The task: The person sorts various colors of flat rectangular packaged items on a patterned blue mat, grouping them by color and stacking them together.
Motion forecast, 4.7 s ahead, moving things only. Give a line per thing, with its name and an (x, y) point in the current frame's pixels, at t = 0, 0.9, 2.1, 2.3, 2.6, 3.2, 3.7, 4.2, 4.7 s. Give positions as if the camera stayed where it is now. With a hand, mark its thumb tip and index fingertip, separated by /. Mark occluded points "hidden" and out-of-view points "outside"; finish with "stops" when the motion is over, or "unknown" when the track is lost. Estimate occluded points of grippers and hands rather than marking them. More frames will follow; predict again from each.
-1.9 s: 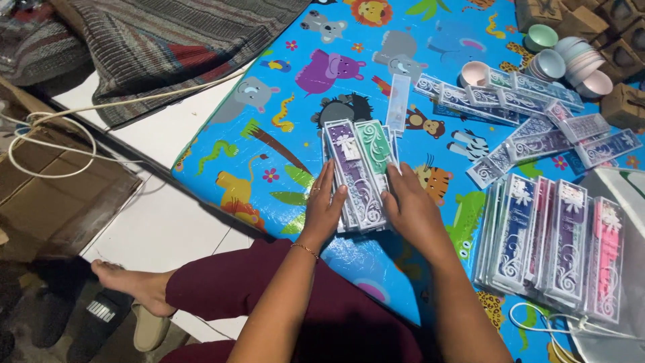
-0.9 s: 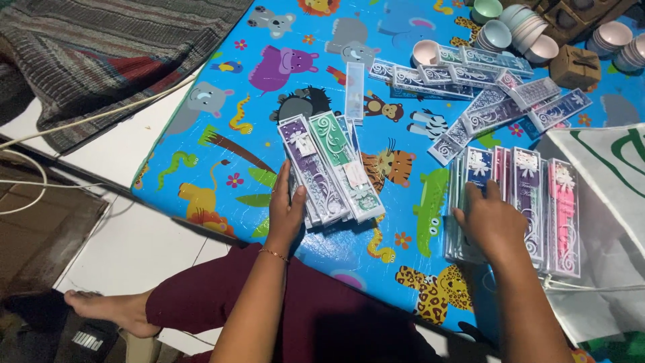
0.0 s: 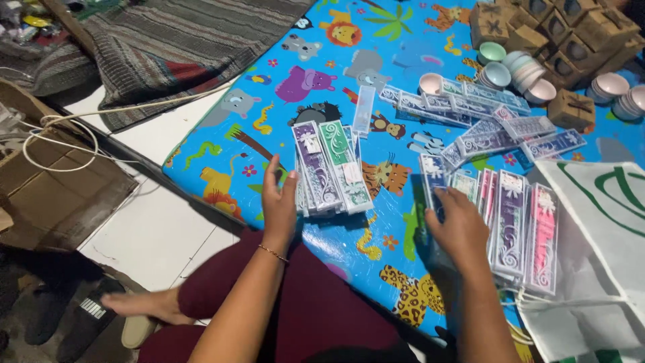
navy blue package with white bow: (437, 197) (370, 174) (361, 174) (361, 174) (361, 174) (361, 174) hidden hidden hidden
green package with white bow: (464, 207) (464, 207) (464, 207) (464, 207) (456, 206) (390, 181) (363, 175) stops
left hand: (294, 173)/(277, 153) (310, 153)/(289, 149) (297, 156)/(284, 140) (295, 157)/(282, 141) (295, 156)/(281, 142) (300, 154)/(282, 136) (299, 155)/(282, 137) stops
right hand: (430, 211)/(437, 190) (368, 187)/(372, 166) (444, 227)/(461, 199) (435, 235)/(458, 201) (443, 232)/(453, 200) (407, 194)/(404, 171) (377, 189)/(375, 164) (371, 194)/(370, 170) (414, 221)/(420, 192)

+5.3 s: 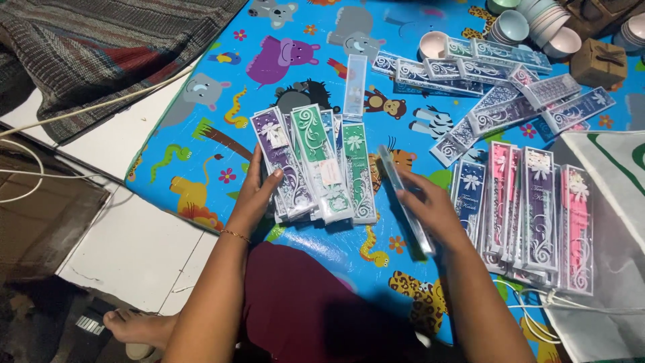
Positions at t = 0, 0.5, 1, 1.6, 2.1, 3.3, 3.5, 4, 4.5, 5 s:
teal blue package with white bow: (406, 200) (362, 175) (359, 173) (363, 169) (363, 169) hidden hidden hidden hidden hidden
navy blue package with white bow: (466, 212) (466, 212) (466, 212) (466, 212) (446, 207) (360, 167) (358, 166) (358, 167) (361, 174) (361, 174)
navy blue package with white bow: hidden hidden hidden hidden (460, 218) (460, 218) (460, 218) (460, 218) (460, 218) (442, 220)
right hand: (397, 197)/(398, 173) (363, 172)/(369, 148) (368, 167)/(372, 142) (434, 217)/(443, 185) (435, 231)/(434, 194) (356, 184)/(361, 158) (354, 182)/(359, 156) (364, 184)/(363, 155) (429, 200)/(438, 173) (427, 211)/(430, 179)

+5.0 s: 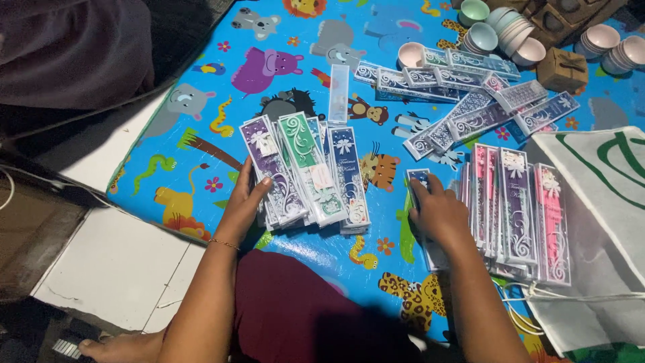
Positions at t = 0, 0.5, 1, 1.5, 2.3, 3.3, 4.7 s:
navy blue package with white bow: (427, 219) (353, 176) (347, 178) (344, 173) (344, 173) (344, 173) hidden
purple package with white bow: (517, 206) (517, 206) (517, 206) (517, 206) (517, 206) (476, 175) (342, 168)
right hand: (413, 211)/(414, 181) (340, 164)/(349, 138) (350, 180)/(353, 154) (356, 245)/(355, 185) (437, 215)/(450, 177) (467, 195)/(477, 174) (468, 201)/(484, 173)

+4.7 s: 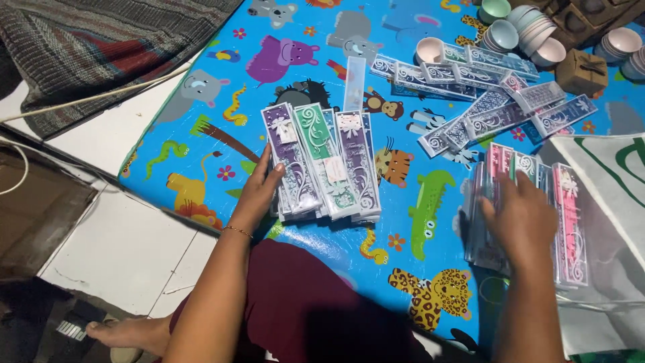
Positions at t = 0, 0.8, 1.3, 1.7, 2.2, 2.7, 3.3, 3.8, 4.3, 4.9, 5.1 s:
green package with white bow: (526, 204) (510, 196) (363, 158) (360, 160) (353, 164) (358, 163) (358, 163) (358, 163) hidden hidden hidden
pink package with white bow: hidden hidden (510, 205) (510, 205) (510, 205) (510, 205) (510, 202) (429, 169) (357, 161) (360, 164) (361, 166)
left hand: (281, 163)/(268, 142) (278, 163)/(266, 143) (287, 171)/(272, 144) (286, 171)/(271, 144) (288, 174)/(272, 141) (285, 176)/(271, 143) (283, 175)/(270, 145) (286, 176)/(272, 144) (286, 174)/(271, 143) (295, 177)/(274, 142) (291, 176)/(273, 142)
right hand: (482, 202)/(500, 174) (499, 202)/(510, 180) (354, 156)/(360, 132) (358, 155)/(365, 130) (355, 185)/(358, 151) (408, 185)/(417, 153) (494, 209)/(503, 204) (423, 180)/(430, 156) (352, 168)/(360, 146) (357, 172)/(358, 141) (392, 174)/(399, 141)

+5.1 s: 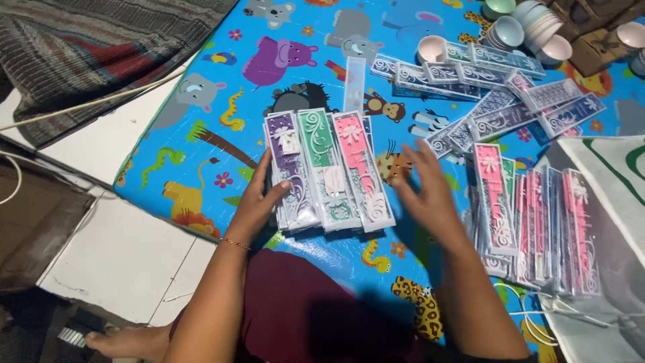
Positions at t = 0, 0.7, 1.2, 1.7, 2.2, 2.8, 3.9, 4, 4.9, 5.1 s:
pink package with white bow: (495, 199) (493, 198) (423, 176) (360, 167) stops
green package with white bow: (509, 207) (509, 207) (509, 207) (509, 207) (509, 207) (490, 204) (329, 152) (327, 155) (326, 165) (326, 168)
right hand: (394, 180)/(401, 146) (483, 209)/(497, 201) (420, 188)/(425, 157) (345, 181)/(357, 154) (420, 179)/(431, 161) (469, 215)/(490, 208) (322, 176)/(324, 138) (317, 173)/(322, 139) (317, 180)/(316, 150) (343, 179)/(350, 147)

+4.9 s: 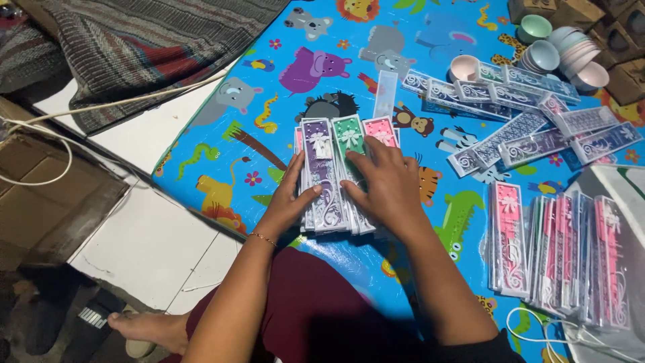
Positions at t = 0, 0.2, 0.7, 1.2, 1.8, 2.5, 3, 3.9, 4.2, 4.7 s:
pink package with white bow: (509, 238) (509, 238) (510, 237) (443, 195) (314, 182) stops
pink package with white bow: hidden hidden hidden (501, 242) (501, 242) (501, 242) (501, 242) (464, 213) (395, 174) (377, 176)
left hand: (324, 189)/(306, 150) (324, 188)/(306, 150) (318, 183)/(302, 150) (317, 184)/(297, 151) (309, 180)/(296, 148) (315, 176)/(292, 152) stops
right hand: (346, 186)/(348, 156) (372, 186)/(382, 156) (495, 225)/(509, 220) (428, 192)/(444, 147) (324, 155)/(338, 125) (382, 177)/(386, 151) (405, 172)/(409, 151) (455, 202)/(461, 176) (378, 165)/(388, 135) (397, 167)/(404, 144)

